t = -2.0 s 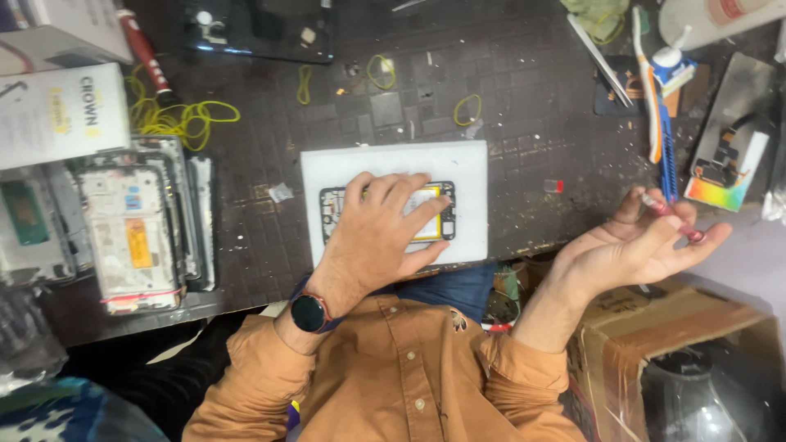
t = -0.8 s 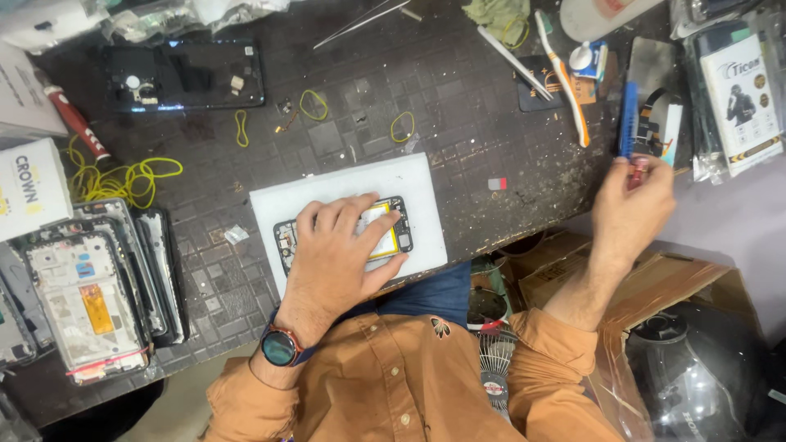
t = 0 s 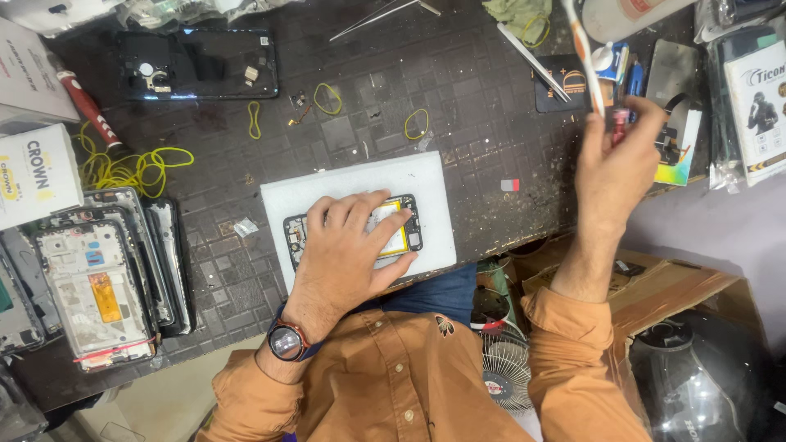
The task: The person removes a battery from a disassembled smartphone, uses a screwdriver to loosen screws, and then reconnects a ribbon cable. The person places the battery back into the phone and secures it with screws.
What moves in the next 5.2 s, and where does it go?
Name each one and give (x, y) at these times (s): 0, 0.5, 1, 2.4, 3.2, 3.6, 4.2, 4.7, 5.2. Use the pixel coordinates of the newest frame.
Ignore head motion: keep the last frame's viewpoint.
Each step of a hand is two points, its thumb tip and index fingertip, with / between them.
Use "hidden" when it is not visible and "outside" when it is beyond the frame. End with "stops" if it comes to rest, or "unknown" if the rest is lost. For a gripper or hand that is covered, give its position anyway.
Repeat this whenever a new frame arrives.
pink precision screwdriver: (620, 123) (582, 80) (536, 24) hidden (455, 223) (436, 210) (438, 207) (442, 209) (505, 204)
white and orange toothbrush: (585, 55) (573, 38) hidden (560, 84) stops
metal tweezers: (533, 61) (560, 47) hidden (558, 47) stops
left hand: (412, 255)/(403, 214) (411, 256)/(404, 215) (412, 257)/(404, 215) (408, 257)/(399, 216) (408, 257)/(398, 214) (406, 257)/(396, 219) (402, 262)/(394, 217) (305, 286)/(266, 252) (283, 263)/(260, 244)
right hand: (597, 121)/(623, 109) (572, 82)/(582, 80) (530, 28)/(541, 10) (700, 93)/(688, 65) (458, 220)/(455, 203) (441, 208)/(434, 194) (438, 204)/(431, 196) (442, 205)/(434, 198) (484, 201)/(477, 189)

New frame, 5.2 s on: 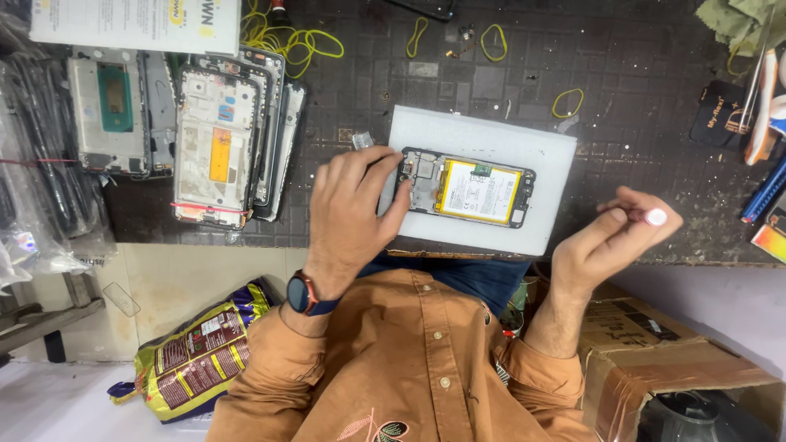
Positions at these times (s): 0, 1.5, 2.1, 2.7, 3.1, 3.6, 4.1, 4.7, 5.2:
pink precision screwdriver: (645, 216) (507, 122) (604, 207) (587, 212) (585, 211) (591, 221) (546, 213) (555, 217) (559, 212)
left hand: (406, 182)/(396, 154) (403, 179)/(396, 159) (438, 193)/(431, 170) (521, 227)/(526, 195) stops
right hand: (623, 205)/(619, 191) (483, 126)/(548, 84) (572, 203)/(647, 194) (552, 210)/(623, 201) (551, 211)/(622, 201) (550, 216)/(623, 218) (553, 222)/(562, 212) (560, 227)/(603, 237) (561, 223)/(614, 227)

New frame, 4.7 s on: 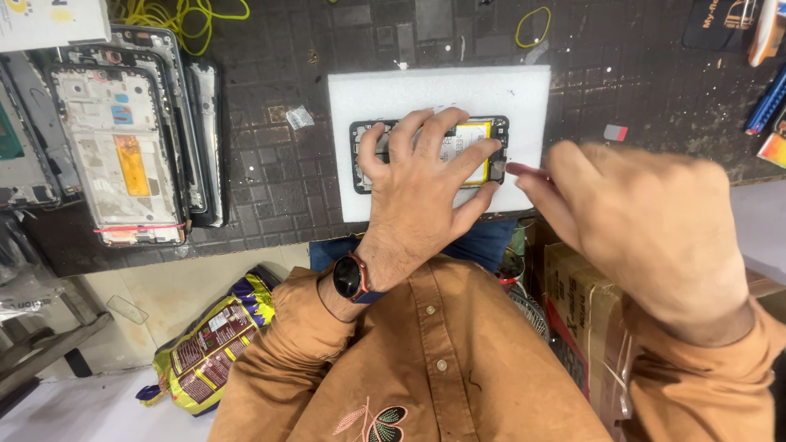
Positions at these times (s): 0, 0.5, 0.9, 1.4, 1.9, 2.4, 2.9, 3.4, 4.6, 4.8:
pink precision screwdriver: (526, 171) (530, 164) (528, 165) (517, 163) (519, 166) (609, 118) (608, 89) (591, 70) (593, 69) (616, 53)
left hand: (492, 186)/(492, 147) (491, 187)/(491, 146) (490, 188)/(489, 147) (490, 186)/(489, 145) (491, 190)/(490, 147) (493, 184)/(490, 149) (498, 172)/(483, 148) (500, 166)/(474, 113) (379, 188)/(376, 174) (375, 191)/(373, 182)
right hand: (533, 182)/(584, 186) (534, 177)/(596, 171) (534, 177)/(574, 156) (522, 181)/(569, 165) (525, 191)/(572, 172) (629, 118)/(642, 126) (635, 90)/(629, 110) (592, 96)/(607, 109) (593, 94)/(609, 103) (602, 92)/(619, 99)

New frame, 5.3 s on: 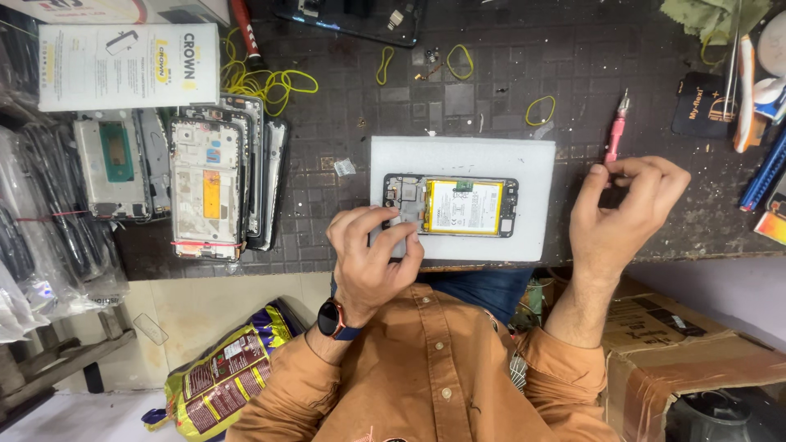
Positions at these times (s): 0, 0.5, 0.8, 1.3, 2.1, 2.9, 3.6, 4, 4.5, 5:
left hand: (410, 234)/(409, 227) (410, 236)/(409, 228) (413, 236)/(410, 231) (404, 236)/(401, 231) (378, 248)/(388, 229) stops
right hand: (603, 174)/(610, 176) (604, 170)/(610, 175) (603, 172)/(608, 176) (603, 177)/(608, 175) (604, 179)/(610, 180) (495, 111)/(493, 99) (445, 85)/(447, 76) (444, 88)/(449, 85) (459, 109)/(467, 98) (540, 132)/(540, 129)

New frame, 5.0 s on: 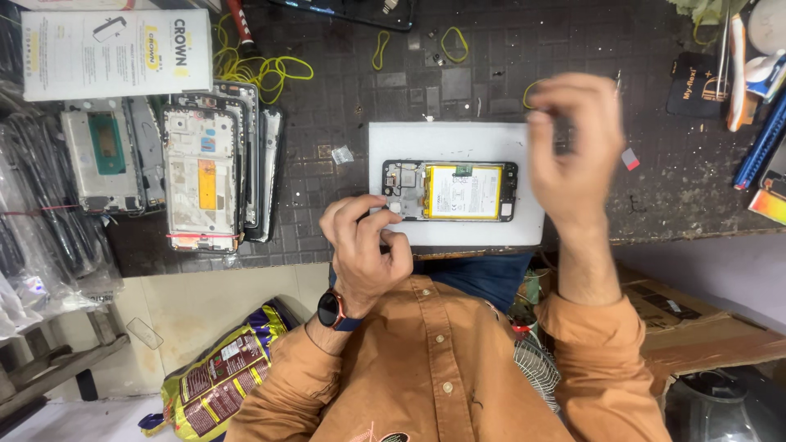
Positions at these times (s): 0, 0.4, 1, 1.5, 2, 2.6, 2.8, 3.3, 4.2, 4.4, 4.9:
pink precision screwdriver: (610, 118) (610, 123) (635, 82) (646, 15) (646, 15) (646, 15) (646, 15) (650, 32) hidden hidden hidden
left hand: (380, 229)/(392, 216) (382, 229)/(388, 214) (383, 229)/(387, 214) (389, 224)/(389, 213) (390, 223)/(386, 211) (396, 224)/(392, 214) (401, 225)/(397, 215) (409, 234)/(404, 230) (407, 224)/(403, 227) stops
right hand: (542, 111)/(542, 108) (608, 161)/(627, 160) (633, 118)/(644, 121) (691, 104)/(711, 82) (679, 25)/outside (667, 29)/(669, 20) (682, 26)/(685, 17) (634, 63)/(660, 58) (706, 40)/(727, 48) unknown

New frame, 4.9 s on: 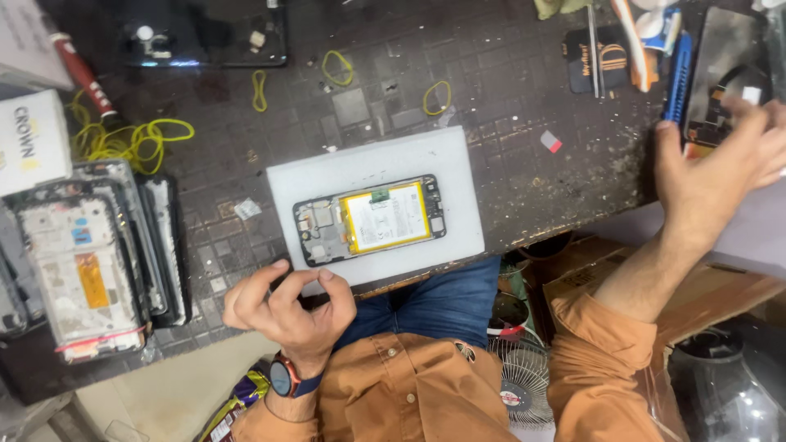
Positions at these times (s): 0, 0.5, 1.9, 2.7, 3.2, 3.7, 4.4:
white and orange toothbrush: (630, 34) (630, 34) (630, 34) (630, 34) (630, 34) (630, 34) outside
metal tweezers: (594, 52) (594, 52) (594, 52) (594, 52) (594, 52) (594, 52) (637, 0)
phone display with flex cable and rainbow tag: (729, 71) (754, 61) (720, 56) stops
blue and white glue tube: (658, 28) (658, 28) (658, 28) (658, 28) (658, 28) (654, 10) outside
right hand: (676, 130)/(728, 108) (717, 118)/(739, 107) (723, 67)/(739, 51) unknown

